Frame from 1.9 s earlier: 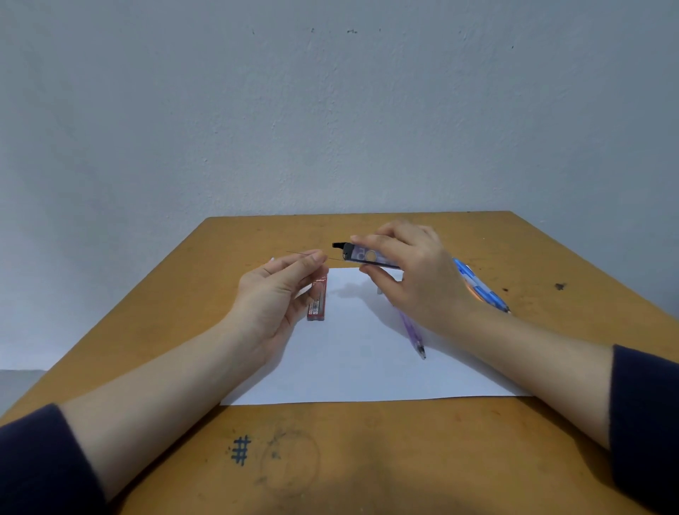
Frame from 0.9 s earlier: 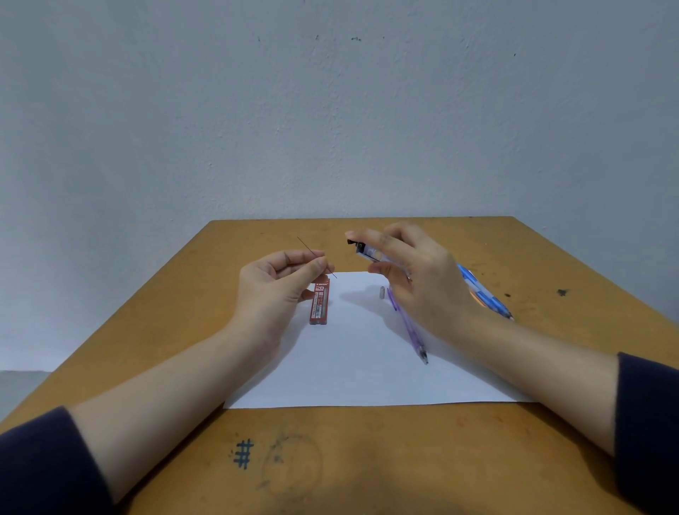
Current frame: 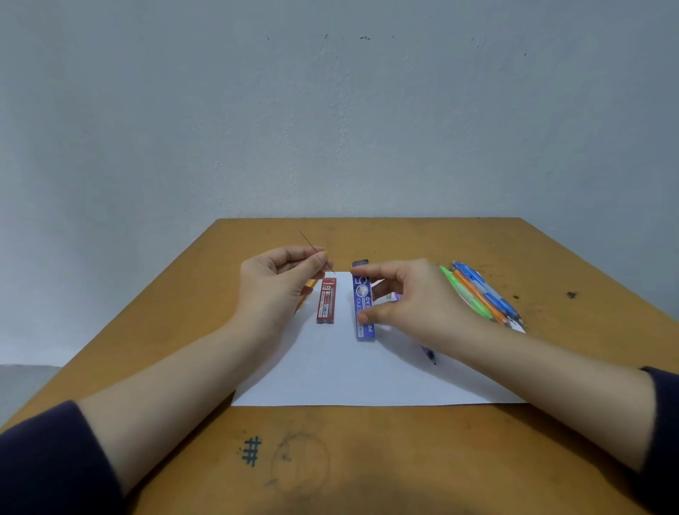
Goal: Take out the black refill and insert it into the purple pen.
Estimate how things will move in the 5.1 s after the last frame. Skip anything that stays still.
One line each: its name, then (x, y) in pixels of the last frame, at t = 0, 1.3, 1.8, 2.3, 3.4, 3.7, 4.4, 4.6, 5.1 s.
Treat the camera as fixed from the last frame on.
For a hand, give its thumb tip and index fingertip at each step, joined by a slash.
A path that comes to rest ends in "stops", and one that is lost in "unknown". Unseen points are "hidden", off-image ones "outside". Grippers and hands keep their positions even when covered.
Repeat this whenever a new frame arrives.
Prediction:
thin black lead refill: (318, 253) (317, 253) (317, 252) (318, 252) (326, 253) (321, 249) (334, 262) stops
purple mechanical pen: (426, 349) (426, 349) (426, 349) (415, 321) (397, 265) (395, 263) (399, 251) (396, 251) (396, 245)
right hand: (357, 316)/(348, 264) (338, 307)/(338, 289) (390, 301)/(384, 265) (405, 301)/(401, 271) (396, 272)/(376, 249) (395, 266)/(376, 251) (406, 252)/(386, 241) (402, 252)/(384, 241) (407, 248)/(387, 238)

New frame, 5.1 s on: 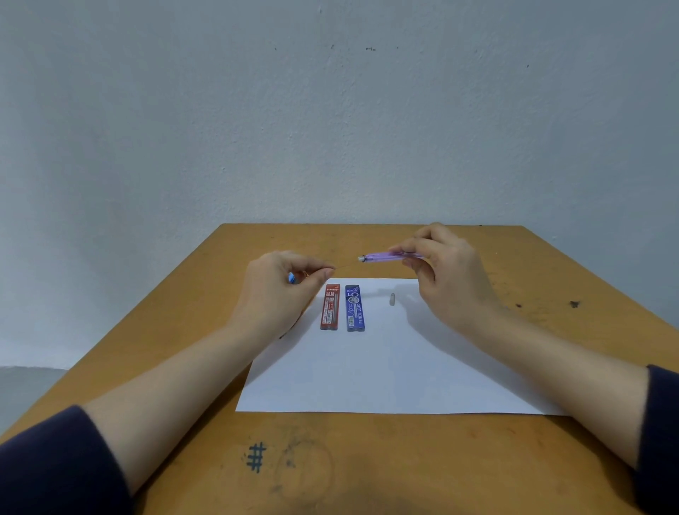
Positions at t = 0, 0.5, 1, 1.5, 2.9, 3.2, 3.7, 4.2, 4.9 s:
purple mechanical pen: (404, 255) (398, 260) (398, 261) (398, 262) (392, 265) (392, 266) (405, 254) (396, 264) (355, 280)
left hand: (327, 267)/(333, 261) (333, 270)/(340, 265) (332, 269)/(341, 264) (330, 268)/(336, 263) (337, 271)/(345, 263) (337, 271)/(342, 250) (322, 257)/(295, 209) (337, 270)/(341, 235) (344, 263)/(341, 242)
right hand: (411, 256)/(391, 246) (403, 260)/(386, 251) (403, 262)/(385, 252) (400, 262)/(383, 253) (396, 265)/(377, 256) (394, 265)/(376, 254) (405, 255)/(391, 240) (393, 265)/(378, 247) (348, 300)/(342, 255)

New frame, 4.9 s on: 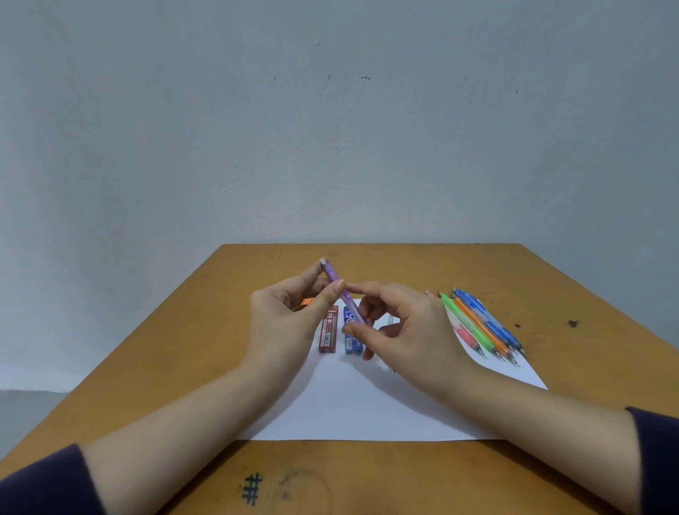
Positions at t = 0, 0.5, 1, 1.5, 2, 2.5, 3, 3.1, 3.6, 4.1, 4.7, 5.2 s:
purple mechanical pen: (351, 304) (317, 297) (330, 286) (335, 314) (337, 315) (331, 314) (334, 319) (334, 319) (336, 319) (336, 320) (340, 319) (367, 289)
small clear pen cap: (390, 321) (390, 321) (390, 321) (390, 321) (390, 321) (390, 321) (389, 315) (386, 307) (375, 296) (376, 296) (373, 298) (413, 260)
left hand: (341, 287)/(338, 266) (312, 265)/(303, 230) (338, 284)/(346, 251) (358, 307)/(380, 275) (358, 305)/(380, 275) (355, 307)/(374, 271) (359, 312)/(373, 295) (356, 312)/(373, 296) (358, 313)/(373, 290) (359, 313)/(373, 283) (362, 316)/(372, 298) (349, 305)/(361, 287)
right hand: (346, 323)/(339, 279) (362, 306)/(348, 284) (391, 314)/(383, 299) (392, 319)/(385, 309) (441, 283)/(413, 284) (387, 320)/(383, 308) (392, 309)/(386, 310) (390, 303)/(384, 302) (382, 294)/(379, 287) (384, 292)/(379, 286) (376, 298)/(372, 291) (411, 255)/(403, 259)

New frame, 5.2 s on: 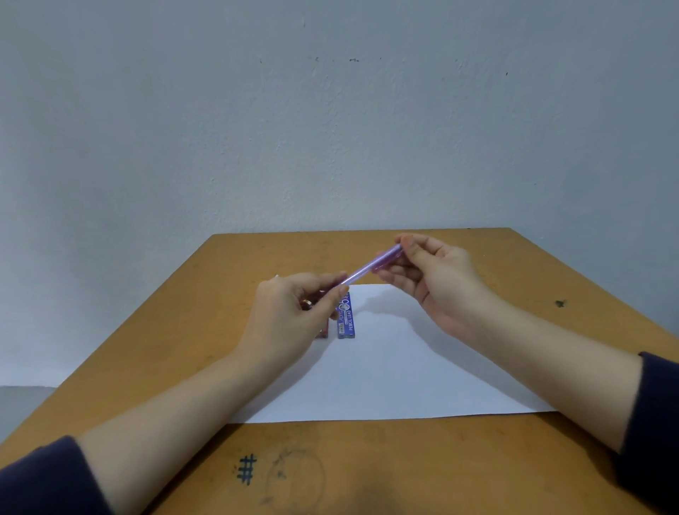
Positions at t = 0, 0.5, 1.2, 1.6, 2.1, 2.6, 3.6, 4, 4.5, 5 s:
purple mechanical pen: (358, 274) (389, 277) (412, 284) (413, 286) (412, 288) (412, 286) (370, 259) (379, 247) (430, 283) (437, 303)
small clear pen cap: (402, 243) (417, 227) (446, 232) (448, 234) (445, 234) (442, 233) (381, 200) (380, 190) (402, 256) (407, 280)
left hand: (340, 290)/(351, 272) (366, 311)/(374, 303) (353, 273)/(419, 343) (356, 274)/(424, 352) (354, 274)/(423, 355) (352, 273)/(421, 350) (366, 302)/(382, 312) (356, 297)/(367, 275) (374, 342)/(360, 285) (373, 342)/(359, 291)
right hand: (401, 239)/(393, 243) (419, 213)/(386, 222) (431, 229)/(445, 246) (432, 233)/(447, 248) (429, 238)/(445, 251) (430, 230)/(443, 248) (367, 254)/(357, 233) (374, 257)/(374, 213) (417, 287)/(406, 260) (425, 311)/(413, 291)

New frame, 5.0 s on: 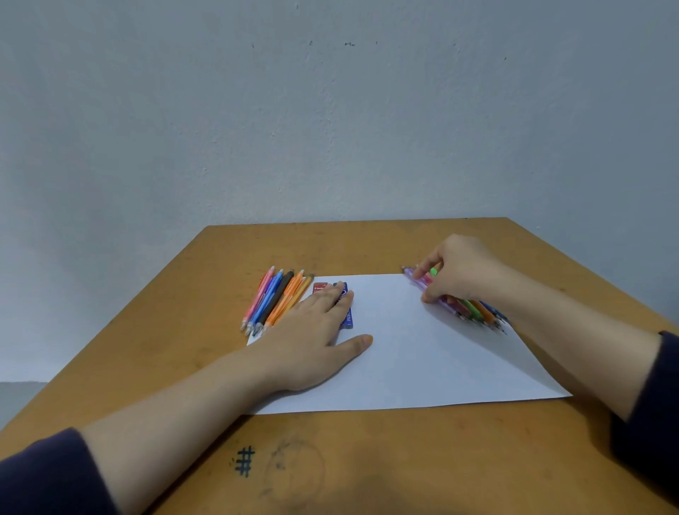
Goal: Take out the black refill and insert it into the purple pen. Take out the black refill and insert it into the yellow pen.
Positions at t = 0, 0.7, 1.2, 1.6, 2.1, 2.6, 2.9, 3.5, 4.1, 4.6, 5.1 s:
purple mechanical pen: (435, 292) (448, 302) (435, 291) (435, 291) (435, 291) hidden hidden hidden hidden hidden hidden
yellow mechanical pen: (299, 293) (299, 293) (299, 293) (299, 293) (302, 276) (329, 280) (330, 278) (327, 277) (321, 275) stops
small yellowish pen cap: (312, 276) (312, 276) (312, 276) (312, 276) (315, 264) (371, 264) (377, 265) (376, 267) (392, 256) (378, 294) (373, 303)
left hand: (371, 332)/(357, 282) (371, 333)/(356, 282) (318, 284)/(323, 265) (314, 292)/(313, 268) (298, 281)/(304, 261) (325, 291)/(337, 274) (325, 283)/(339, 267) (327, 281)/(331, 272) (324, 277)/(328, 266) stops
right hand: (423, 301)/(411, 281) (418, 277)/(407, 274) (363, 304)/(351, 273) (361, 302)/(349, 277) (360, 303)/(348, 280) (373, 274)/(359, 252) (374, 269)/(364, 261) (377, 267)/(370, 261) (396, 257)/(389, 254) (390, 282)/(375, 286) (379, 295)/(363, 295)

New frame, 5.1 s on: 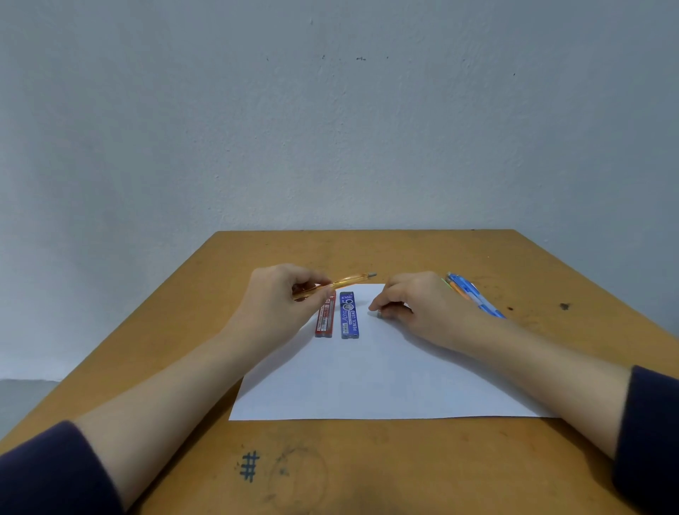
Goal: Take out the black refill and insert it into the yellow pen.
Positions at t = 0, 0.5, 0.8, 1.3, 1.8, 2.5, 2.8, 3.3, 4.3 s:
yellow mechanical pen: (329, 287) (330, 286) (332, 288) (333, 290) (331, 288) (330, 287) (331, 287) (338, 289) (408, 308)
tiny dark pen eraser: (371, 275) (372, 274) (375, 276) (378, 278) (387, 301) (385, 317) stops
left hand: (328, 285)/(332, 276) (328, 284)/(333, 276) (330, 287)/(336, 281) (332, 290)/(337, 283) (331, 287)/(335, 280) (329, 287)/(335, 279) (331, 286)/(336, 280) (337, 289)/(342, 282) (372, 329)/(347, 268)
right hand: (385, 304)/(369, 304) (381, 281)/(376, 270) (381, 281)/(376, 274) (385, 275)/(378, 274) (393, 293)/(387, 300) (388, 307)/(378, 309) (393, 280)/(384, 274) (382, 276)/(378, 271) (395, 276)/(398, 256)

